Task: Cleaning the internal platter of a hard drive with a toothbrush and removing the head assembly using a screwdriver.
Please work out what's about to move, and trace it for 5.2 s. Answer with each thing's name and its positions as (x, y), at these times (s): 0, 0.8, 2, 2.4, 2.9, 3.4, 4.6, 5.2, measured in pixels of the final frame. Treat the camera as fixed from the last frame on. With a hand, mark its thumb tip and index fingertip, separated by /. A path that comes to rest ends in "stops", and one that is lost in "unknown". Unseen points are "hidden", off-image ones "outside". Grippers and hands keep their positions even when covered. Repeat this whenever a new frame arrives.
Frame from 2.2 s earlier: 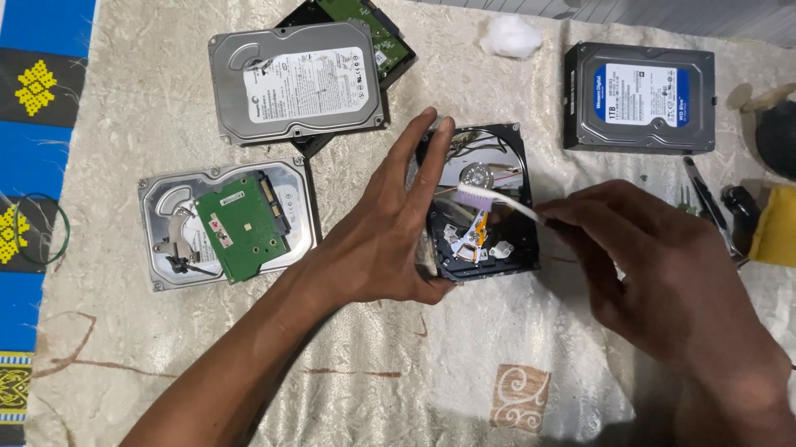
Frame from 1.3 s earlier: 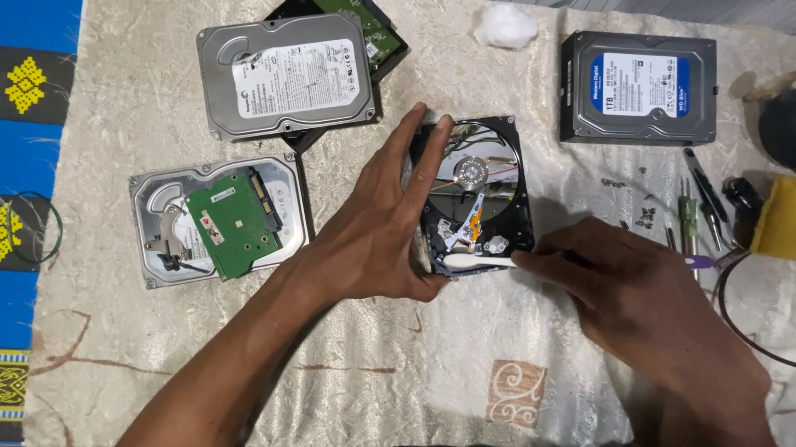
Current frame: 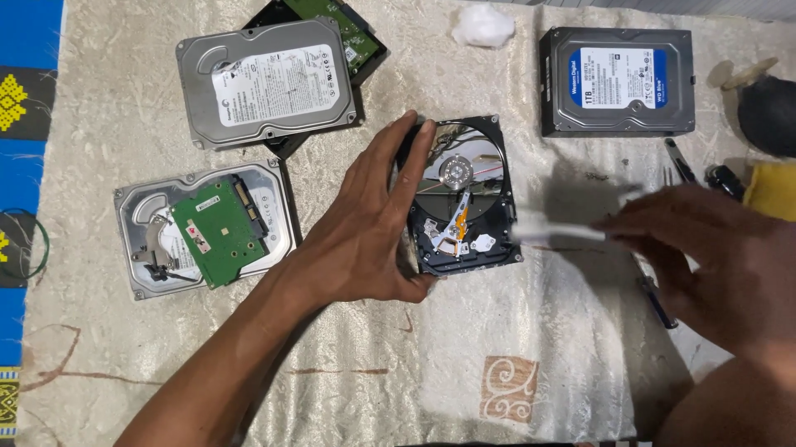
white and purple toothbrush: (599, 233) (596, 212) (552, 202) (554, 204) (575, 176) (583, 178) (578, 170) (585, 174)
left hand: (436, 287)/(425, 128) (433, 292)/(430, 130) (435, 286)/(433, 134) (431, 291)/(458, 177) (431, 291)/(458, 185) stops
right hand: (629, 237)/(594, 224) (606, 216)/(585, 207) (573, 200)/(556, 184) (569, 209)/(553, 193) (584, 186)/(574, 168) (596, 185)/(581, 174) (587, 190)/(577, 165) (594, 184)/(583, 166)

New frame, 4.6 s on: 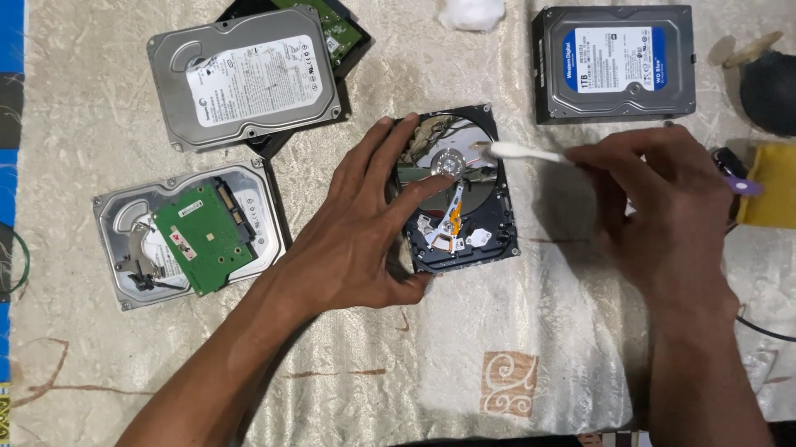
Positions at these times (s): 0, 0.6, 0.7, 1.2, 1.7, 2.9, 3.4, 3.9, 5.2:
white and purple toothbrush: (572, 160) (580, 164) (574, 184) (575, 163) (572, 162) (555, 167) (569, 161) (576, 182) (552, 199)
left hand: (425, 287)/(453, 180) (426, 287)/(454, 179) (425, 286)/(454, 179) (425, 285)/(454, 182) (423, 288)/(449, 182) (425, 284)/(452, 179) (427, 290)/(445, 171) (434, 285)/(444, 166) (430, 284)/(457, 180)
right hand: (582, 180)/(572, 155) (590, 173)/(578, 155) (588, 180)/(564, 171) (589, 178)/(572, 165) (582, 174)/(566, 161) (577, 181)/(572, 156) (591, 165)/(573, 146) (592, 197)/(574, 173) (566, 214)/(554, 194)

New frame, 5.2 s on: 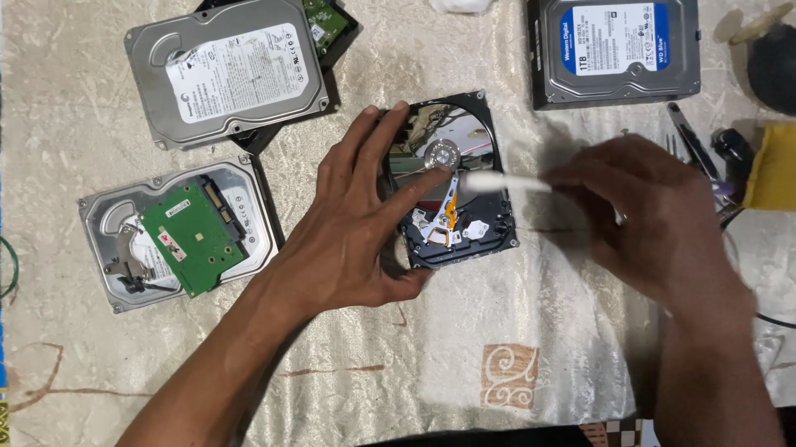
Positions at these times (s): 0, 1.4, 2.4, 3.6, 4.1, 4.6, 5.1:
white and purple toothbrush: (550, 187) (514, 236) (612, 201) (549, 246) stops
dark blue handled screwdriver: hidden hidden hidden (607, 245) (543, 201) (519, 198) (489, 206)
left hand: (426, 278)/(450, 170) (425, 276)/(450, 170) (425, 277)/(447, 169) (433, 273)/(412, 125) (440, 276)/(405, 119) stops
right hand: (565, 203)/(552, 182) (545, 247)/(519, 233) (604, 211)/(609, 192) (625, 264)/(651, 234) (557, 201)/(580, 168) (523, 203)/(528, 156) (484, 205)/(509, 165)

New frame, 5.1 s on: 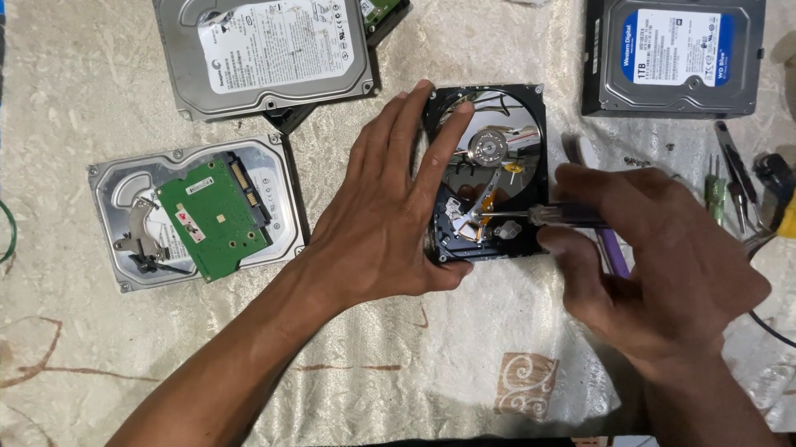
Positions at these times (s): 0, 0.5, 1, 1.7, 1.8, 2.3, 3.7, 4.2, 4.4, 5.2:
dark blue handled screwdriver: (553, 215) (535, 218) (522, 228) (545, 246) (540, 230) (538, 224) (554, 225) (534, 216) (540, 209) (543, 208)
left hand: (462, 275)/(464, 111) (463, 277)/(463, 113) (462, 274)/(464, 116) (537, 246)/(539, 202) (541, 238)/(520, 219) (532, 249)/(561, 161) (530, 235)/(581, 118) (549, 250)/(579, 116) (522, 240)/(598, 113) (513, 237)/(589, 99)
right hand: (548, 214)/(581, 173) (531, 200)/(546, 188) (550, 236)/(526, 212) (516, 283)/(505, 201) (503, 254)/(533, 198) (523, 236)/(531, 178) (533, 242)/(538, 182) (509, 232)/(561, 175) (551, 211)/(553, 187) (537, 216)/(548, 175)

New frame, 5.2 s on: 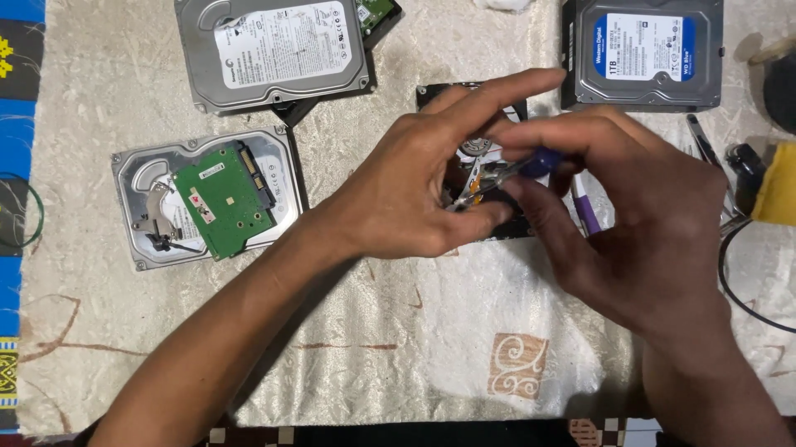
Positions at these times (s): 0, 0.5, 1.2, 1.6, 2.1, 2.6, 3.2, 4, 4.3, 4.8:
dark blue handled screwdriver: (514, 170) (527, 173) hidden hidden hidden hidden hidden hidden (646, 200) (565, 205)
silver head assembly with orange ribbon: (469, 189) (461, 187) (461, 206) (461, 201) stops
left hand: (493, 207)/(547, 73) (501, 200)/(540, 100) (450, 206)/(477, 195) (451, 248)/(437, 205) (441, 243)/(430, 227) (449, 238)/(432, 231) (439, 225)/(438, 218) (433, 211)/(436, 203) (433, 212)/(444, 191) (434, 219)/(442, 198)
right hand: (507, 173)/(513, 135) (492, 177)/(516, 155) (549, 207)/(538, 185) (506, 218)/(506, 189) (470, 238)/(482, 222) (469, 230)/(482, 218) (460, 232)/(479, 212) (468, 228)/(482, 206) (650, 188)/(692, 114) (562, 209)/(592, 181)

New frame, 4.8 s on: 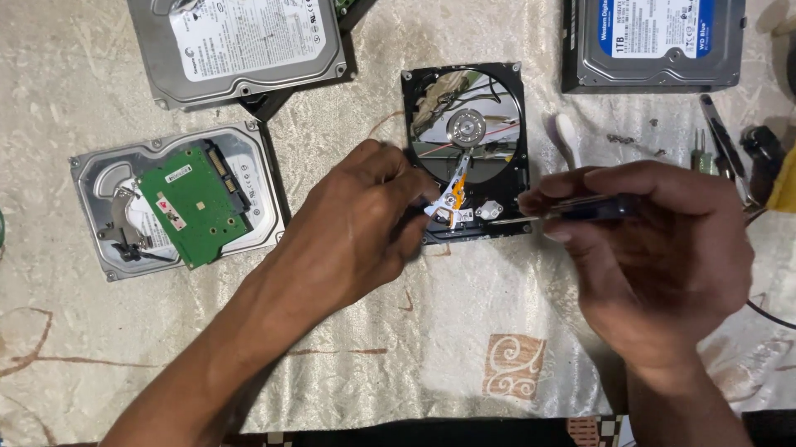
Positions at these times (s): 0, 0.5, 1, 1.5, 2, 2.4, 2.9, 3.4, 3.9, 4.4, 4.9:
dark blue handled screwdriver: (566, 211) (546, 211) (549, 206) (539, 223) (514, 222) (524, 224) (537, 215) (548, 226) (589, 210) (586, 208) (579, 202)
open black hard drive with exposed platter: (468, 151) (467, 152) (468, 154) (471, 162) (467, 170) (473, 168) (472, 164) stops
left hand: (424, 220)/(433, 198) (425, 218)/(429, 198) (417, 211)/(423, 204) (463, 218)/(474, 183) (522, 242)/(510, 201) (555, 264)/(506, 215) (536, 229)/(565, 138) (542, 248)/(583, 104) (500, 203)/(548, 172) (498, 199)/(540, 166) (499, 201)/(541, 170)
right hand: (563, 216)/(597, 183) (533, 209)/(564, 195) (540, 211)/(551, 175) (514, 231)/(543, 198) (520, 269)/(525, 180) (500, 253)/(566, 211) (517, 228)/(565, 192) (524, 226)/(553, 199) (572, 194)/(598, 172) (567, 191)/(592, 172) (560, 191)/(604, 160)

